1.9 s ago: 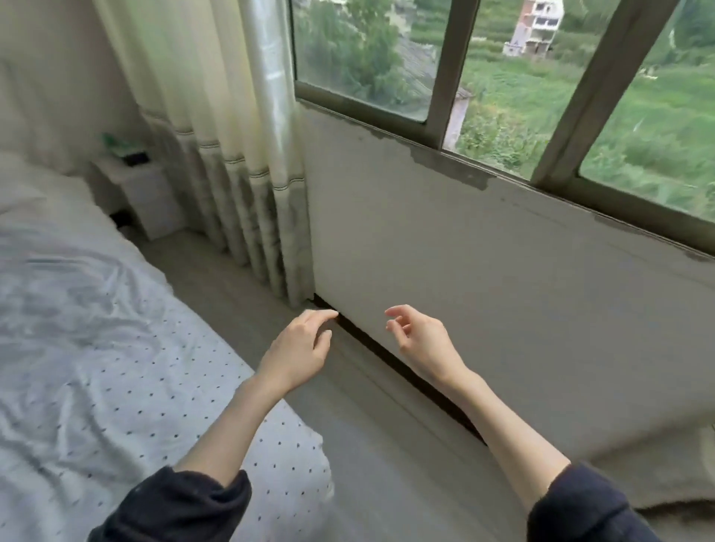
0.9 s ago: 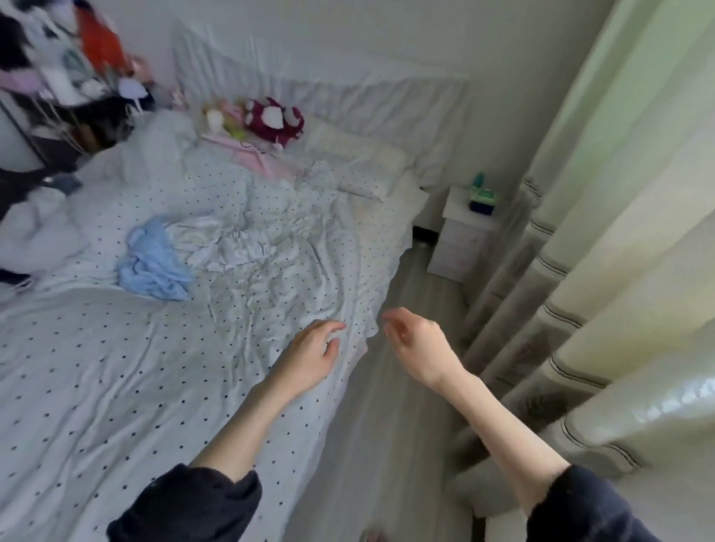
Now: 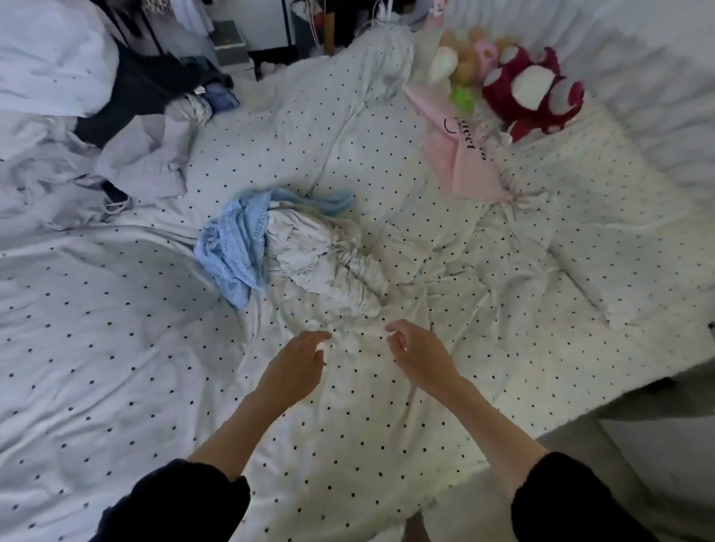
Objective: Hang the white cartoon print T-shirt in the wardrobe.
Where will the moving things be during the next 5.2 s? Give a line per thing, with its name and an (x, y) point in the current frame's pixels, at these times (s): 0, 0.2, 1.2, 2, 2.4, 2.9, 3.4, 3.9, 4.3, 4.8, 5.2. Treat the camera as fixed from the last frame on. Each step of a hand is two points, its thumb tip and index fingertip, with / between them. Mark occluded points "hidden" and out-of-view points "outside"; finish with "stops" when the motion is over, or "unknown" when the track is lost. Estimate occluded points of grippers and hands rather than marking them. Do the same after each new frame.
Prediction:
white cartoon print T-shirt: (322, 257) (322, 257) (328, 261) (335, 268) (332, 271) (334, 274) (348, 289) (255, 385) outside hidden hidden
left hand: (320, 347)/(330, 330) (338, 302)/(337, 286) (348, 309)/(348, 307) (352, 320)/(350, 320) (337, 314)/(337, 329) (329, 328)/(325, 306) (310, 239)/(313, 239) outside unknown
right hand: (390, 333)/(384, 325) (393, 282)/(389, 284) (355, 278)/(364, 282) (377, 256)/(377, 260) (350, 293)/(350, 298) (363, 314)/(361, 318) (339, 265)/(359, 240) (58, 226)/(137, 216) unknown

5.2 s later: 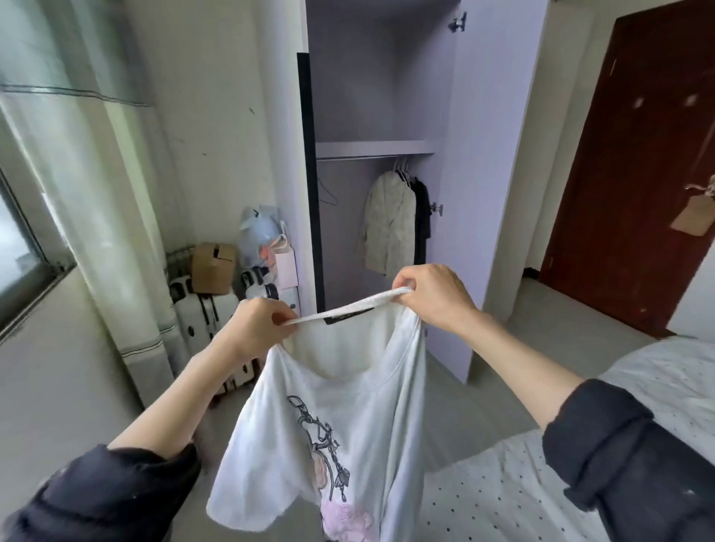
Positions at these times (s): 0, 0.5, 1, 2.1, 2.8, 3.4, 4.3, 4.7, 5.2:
white cartoon print T-shirt: (341, 430) (361, 309) (358, 280) (404, 247) (360, 238) (342, 225) (351, 230) (357, 234) (357, 242)
blue wire hanger: (326, 192) (326, 192) (326, 192) (326, 192) (326, 192) (326, 192) (344, 182) (369, 216) (376, 220)
left hand: (292, 324)/(295, 324) (333, 226)/(335, 232) (358, 212)/(363, 215) (367, 225)/(371, 223) (334, 226)/(336, 224) (326, 209)/(328, 205) (329, 212)/(331, 210) (336, 215)/(337, 213) (338, 219)/(341, 220)
right hand: (391, 294)/(393, 296) (407, 217)/(401, 219) (419, 238)/(416, 242) (425, 207)/(422, 207) (380, 211)/(375, 213) (336, 194)/(335, 197) (349, 193)/(357, 198) (367, 204)/(364, 211) (372, 211)/(378, 216)

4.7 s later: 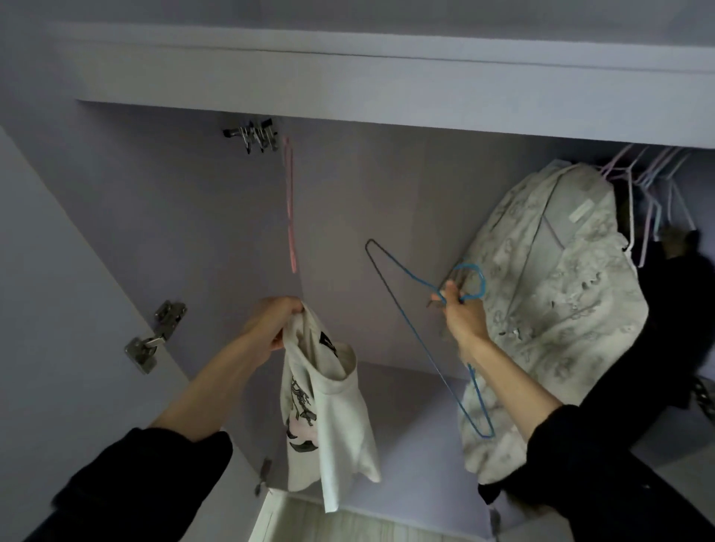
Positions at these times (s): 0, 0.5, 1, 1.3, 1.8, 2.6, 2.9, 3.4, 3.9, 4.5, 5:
white cartoon print T-shirt: (326, 413) (320, 436) (343, 410) (351, 398) (342, 412) (342, 387) (367, 382) (371, 389) (381, 381) (383, 380) (405, 405)
blue wire hanger: (433, 324) (439, 363) (401, 341) (402, 351) (374, 342) (351, 293) (352, 277) (373, 277) (377, 258) (421, 268) (433, 293)
left hand: (299, 310)/(299, 311) (312, 316)/(311, 329) (377, 319)/(376, 315) (372, 323)/(371, 320) (341, 306)/(347, 302) (322, 287)/(322, 285) (324, 277)/(327, 274) (337, 277)/(346, 273) (351, 262)/(355, 259) (346, 285)/(347, 287) (359, 302)/(361, 303)
right hand: (446, 281)/(429, 295) (443, 318)/(451, 354) (399, 295)/(414, 331) (394, 320)/(394, 331) (409, 394)/(413, 403) (447, 321)/(442, 326) (453, 296)/(448, 309) (448, 292)/(444, 294) (402, 274)/(399, 261) (438, 264)/(430, 277) (446, 309)/(441, 316)

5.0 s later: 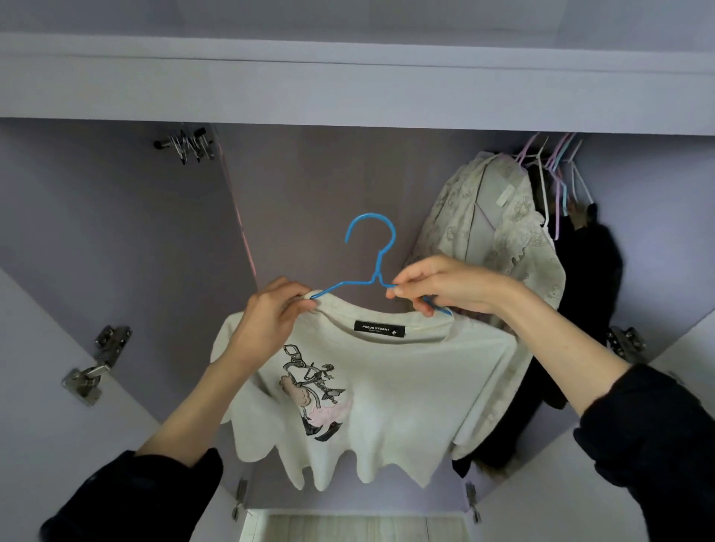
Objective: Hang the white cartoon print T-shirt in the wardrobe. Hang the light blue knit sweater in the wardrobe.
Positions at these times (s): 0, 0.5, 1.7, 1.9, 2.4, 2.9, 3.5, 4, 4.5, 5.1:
white cartoon print T-shirt: (363, 391) (413, 416) (472, 283) (471, 277) (481, 288) (512, 304) hidden hidden hidden hidden
blue wire hanger: (375, 280) (431, 297) (521, 185) (520, 181) (538, 167) (573, 172) hidden hidden hidden hidden
left hand: (310, 300)/(313, 301) (340, 326)/(349, 297) (371, 193)/(428, 117) (371, 191)/(426, 116) (371, 198)/(426, 117) (323, 329)/(323, 274) unknown
right hand: (392, 295)/(389, 303) (446, 309)/(440, 315) (507, 182)/(496, 176) (508, 174)/(498, 169) (529, 200)/(521, 189) (400, 285)/(401, 258) unknown

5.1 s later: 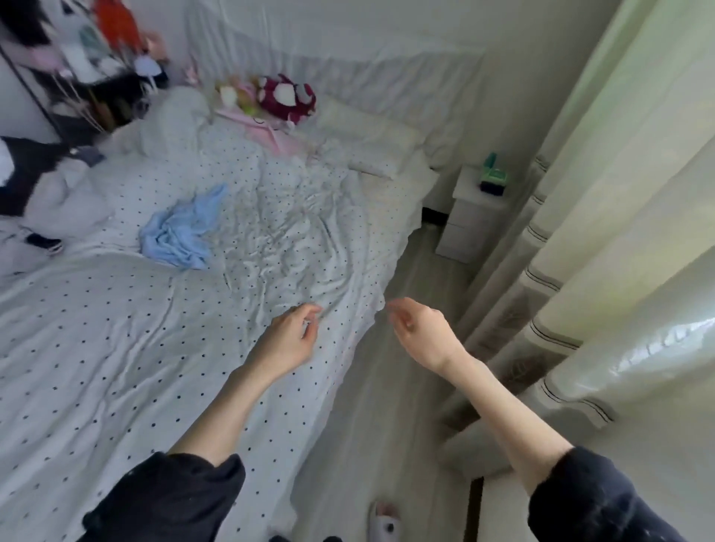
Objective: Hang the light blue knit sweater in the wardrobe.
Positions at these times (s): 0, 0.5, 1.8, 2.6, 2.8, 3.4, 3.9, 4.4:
light blue knit sweater: (181, 231) (181, 231) (199, 225) (214, 221) (210, 219) (210, 221) (208, 231) (208, 222)
left hand: (314, 321)/(319, 309) (270, 260)/(268, 254) (242, 251)/(243, 252) (210, 225)/(211, 221) (203, 237)/(193, 229) (180, 234)/(171, 238) (215, 244)/(203, 240) (199, 233)/(198, 235)
right hand: (392, 313)/(385, 304) (309, 220)/(301, 220) (220, 212)/(220, 210) (236, 204)/(236, 207) (227, 230)/(225, 226) (234, 202)/(234, 204) (230, 234)/(228, 230) (226, 213)/(228, 218)

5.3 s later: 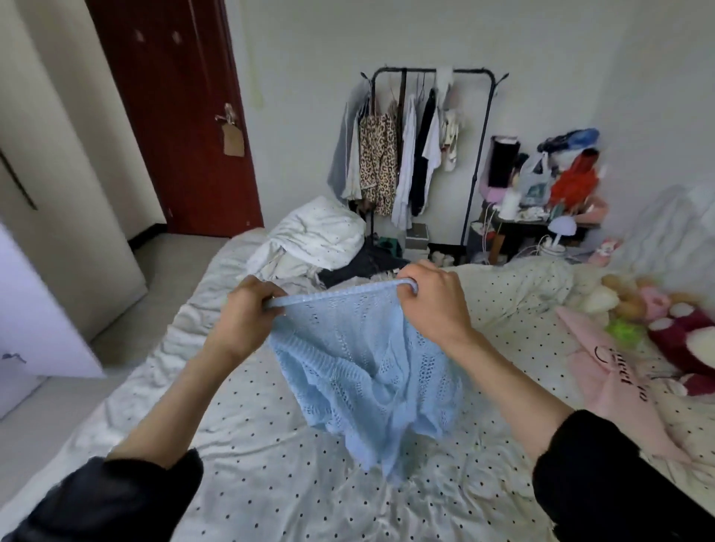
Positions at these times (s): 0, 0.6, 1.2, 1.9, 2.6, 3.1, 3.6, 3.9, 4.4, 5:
light blue knit sweater: (366, 363) outside outside outside outside outside outside outside outside outside
left hand: (275, 306)/(282, 298) outside unknown
right hand: (407, 278)/(399, 278) outside outside outside outside outside outside outside outside outside

